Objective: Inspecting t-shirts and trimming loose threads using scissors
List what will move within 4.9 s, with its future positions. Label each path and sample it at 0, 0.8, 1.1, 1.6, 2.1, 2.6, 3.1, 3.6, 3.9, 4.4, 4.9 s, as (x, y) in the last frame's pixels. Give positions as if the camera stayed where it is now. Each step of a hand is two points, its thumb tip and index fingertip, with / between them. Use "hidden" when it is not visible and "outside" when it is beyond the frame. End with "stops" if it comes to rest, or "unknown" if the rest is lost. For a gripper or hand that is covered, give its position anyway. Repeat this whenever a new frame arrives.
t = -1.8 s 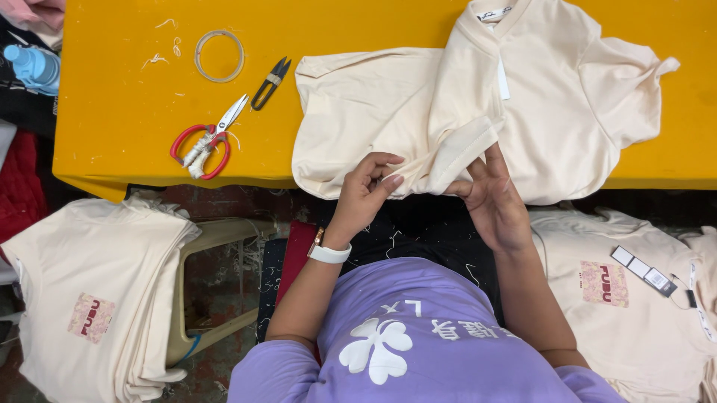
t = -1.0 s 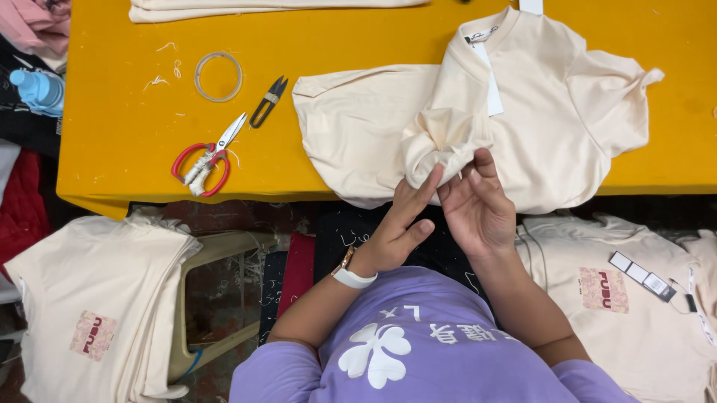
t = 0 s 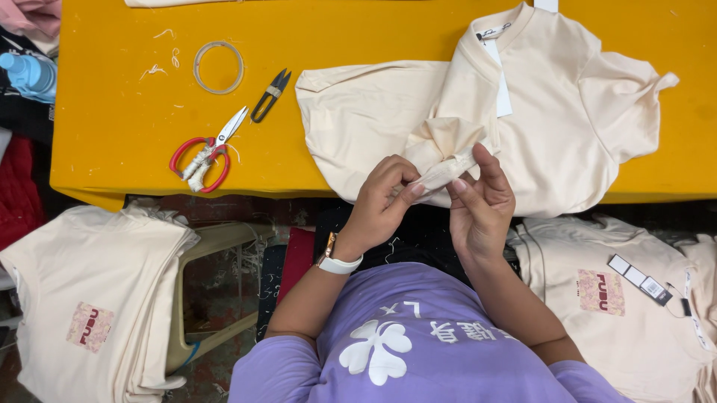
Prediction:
black thread snips: (271, 95) (271, 95) (271, 95) (271, 95) (293, 79) (430, 183) (426, 171) (404, 160) (427, 178) (425, 179) (404, 182)
left hand: (423, 181)/(420, 187) (443, 177)/(439, 175) (446, 182)/(438, 172) (436, 168)/(430, 166) (297, 86)/(282, 81) (426, 180)/(439, 170) (424, 176)/(431, 164) (423, 164)/(424, 155) (423, 181)/(433, 167) (425, 184)/(433, 174) (418, 190)/(407, 163)
right hand: (456, 183)/(477, 151) (449, 187)/(480, 159) (451, 188)/(481, 159) (448, 187)/(477, 156) (450, 180)/(470, 151) (439, 183)/(467, 149) (438, 184)/(455, 149) (440, 184)/(453, 153) (436, 184)/(450, 151) (439, 187)/(450, 157) (442, 187)/(454, 154)

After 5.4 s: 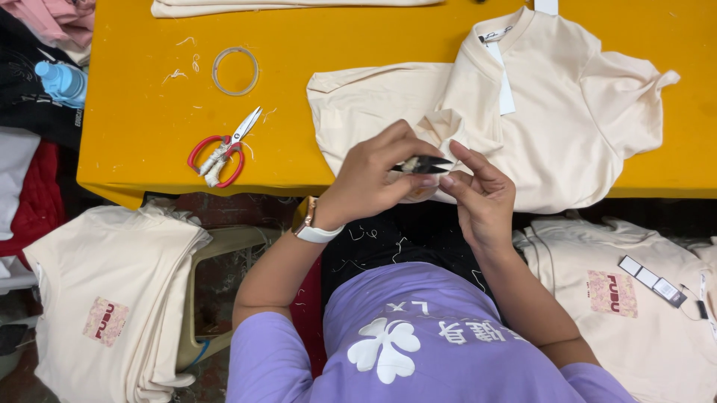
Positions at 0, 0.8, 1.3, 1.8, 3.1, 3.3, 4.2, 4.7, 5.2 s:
cream FUBU t-shirt: (496, 116) (496, 116) (495, 116) (496, 116) (496, 117) (497, 117) (486, 120) (488, 190) (493, 91)
black thread snips: (418, 166) (408, 158) (411, 164) (420, 160) (410, 167) (412, 170) (331, 157) (138, 271) (223, 32)
left hand: (436, 180)/(436, 157) (417, 173)/(412, 149) (423, 174)/(416, 157) (412, 173)/(427, 156) (418, 176)/(409, 154) (420, 179)/(410, 160) (347, 151)/(324, 158) (204, 193)/(169, 211) outside
right hand: (444, 181)/(458, 148) (445, 182)/(459, 148) (442, 180)/(459, 146) (439, 182)/(459, 146) (442, 182)/(460, 145) (440, 181)/(459, 145) (611, 175)/(628, 178) unknown

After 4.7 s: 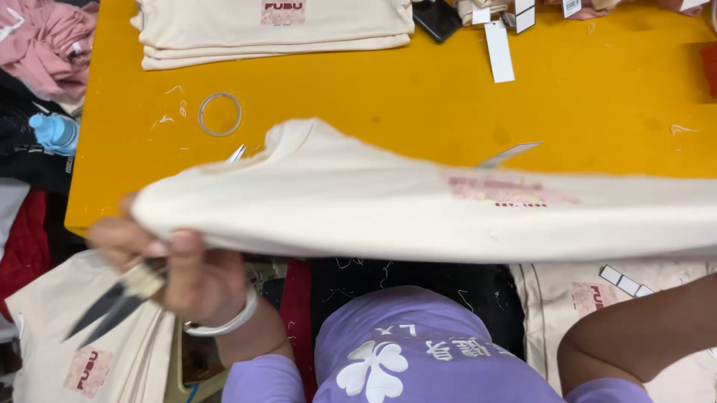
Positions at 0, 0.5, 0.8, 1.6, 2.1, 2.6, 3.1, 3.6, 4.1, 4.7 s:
cream FUBU t-shirt: (448, 207) (451, 120) (453, 129) (448, 127) (452, 129) (450, 127) (447, 128) (427, 138) (434, 145) (438, 134)
black thread snips: (129, 293) (204, 85) (344, 190) (365, 216) (344, 145) (267, 160) (258, 168) stops
left hand: (190, 224)/(158, 243) (214, 56)/(219, 47) (359, 193)/(351, 164) (380, 221)/(363, 211) (356, 147)/(353, 150) (272, 165)/(259, 150) (316, 181)/(310, 170) (237, 191)/(237, 187) (236, 174)/(235, 158) (213, 175)/(224, 160)

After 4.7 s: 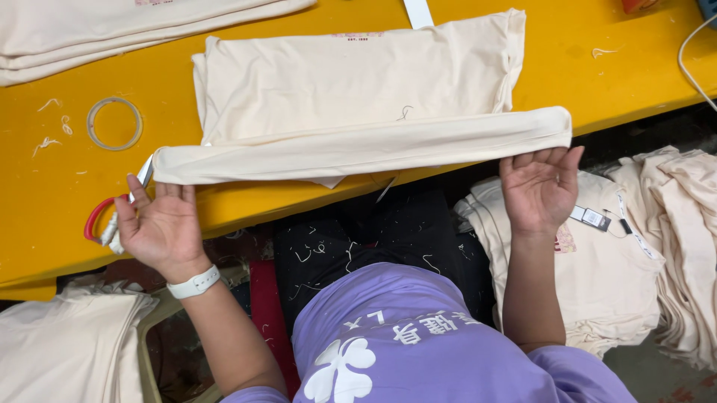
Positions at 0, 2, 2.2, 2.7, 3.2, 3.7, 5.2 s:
cream FUBU t-shirt: (361, 106) (383, 118) (379, 121) (371, 121) (375, 98) (370, 102) (367, 105)
red-handled scissors: (118, 213) (118, 213) (118, 213) (118, 213) (120, 212) (108, 181) (349, 198)
left hand: (119, 201)/(128, 181) (232, 200)/(195, 181) (205, 200)/(176, 186) (187, 198)/(162, 186) (123, 205)/(116, 207) (158, 199)/(125, 182) (370, 203)/(363, 199)

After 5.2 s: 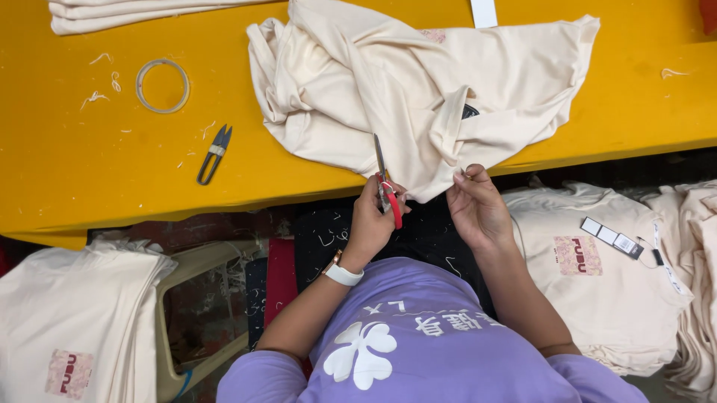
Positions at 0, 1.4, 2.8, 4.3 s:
red-handled scissors: (387, 188) (418, 205) stops
left hand: (405, 196)/(398, 191) (403, 232)/(405, 212) (413, 233)/(415, 208) (407, 235)/(409, 210)
right hand: (460, 178)/(469, 173) (448, 188)/(483, 147) (452, 188)/(479, 156) (455, 188)/(481, 145)

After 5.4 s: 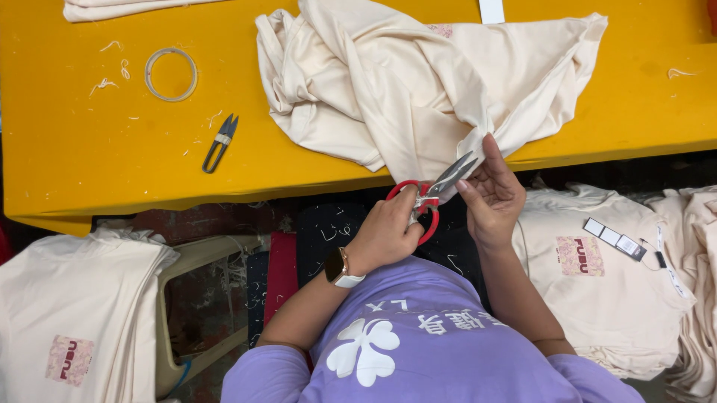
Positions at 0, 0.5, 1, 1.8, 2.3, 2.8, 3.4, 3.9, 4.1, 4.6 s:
red-handled scissors: (428, 197) (413, 189) (413, 170) (394, 175) (388, 176) (411, 174) (378, 196) (393, 200) (396, 198) (399, 198)
left hand: (414, 227)/(420, 199) (411, 214)/(413, 188) (440, 183)/(431, 160) (389, 197)/(392, 165) (392, 193)/(386, 179) (424, 186)/(416, 173) (392, 208)/(388, 196) (383, 230)/(383, 207) (386, 228)/(387, 204) (391, 229)/(393, 205)
right hand: (457, 182)/(492, 139) (454, 182)/(490, 135) (452, 180)/(476, 142) (455, 179)/(478, 140) (451, 181)/(485, 135) (448, 183)/(468, 127) (418, 177)/(436, 127) (424, 178)/(447, 137) stops

